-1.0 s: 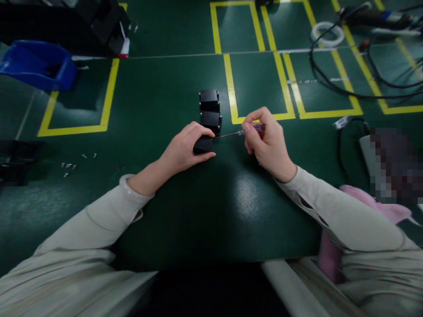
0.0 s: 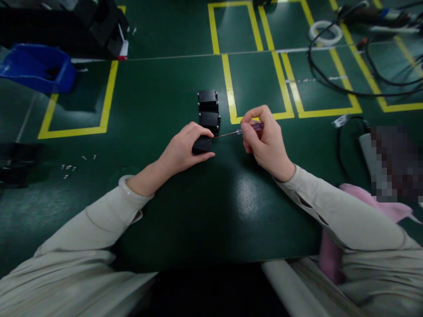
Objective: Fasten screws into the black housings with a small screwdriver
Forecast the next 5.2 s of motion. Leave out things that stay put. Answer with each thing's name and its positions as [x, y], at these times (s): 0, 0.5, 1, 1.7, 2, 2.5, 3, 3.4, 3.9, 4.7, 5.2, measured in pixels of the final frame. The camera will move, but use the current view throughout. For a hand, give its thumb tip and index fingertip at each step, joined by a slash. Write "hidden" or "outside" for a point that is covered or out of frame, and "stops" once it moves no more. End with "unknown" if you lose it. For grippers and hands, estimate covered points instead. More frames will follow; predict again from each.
right hand: [240, 123]/[243, 126] [241, 123]/[246, 130] [241, 121]/[246, 131] [247, 116]/[249, 123] [248, 115]/[248, 126] [251, 115]/[249, 127] [247, 116]/[249, 125] [247, 116]/[250, 124] stops

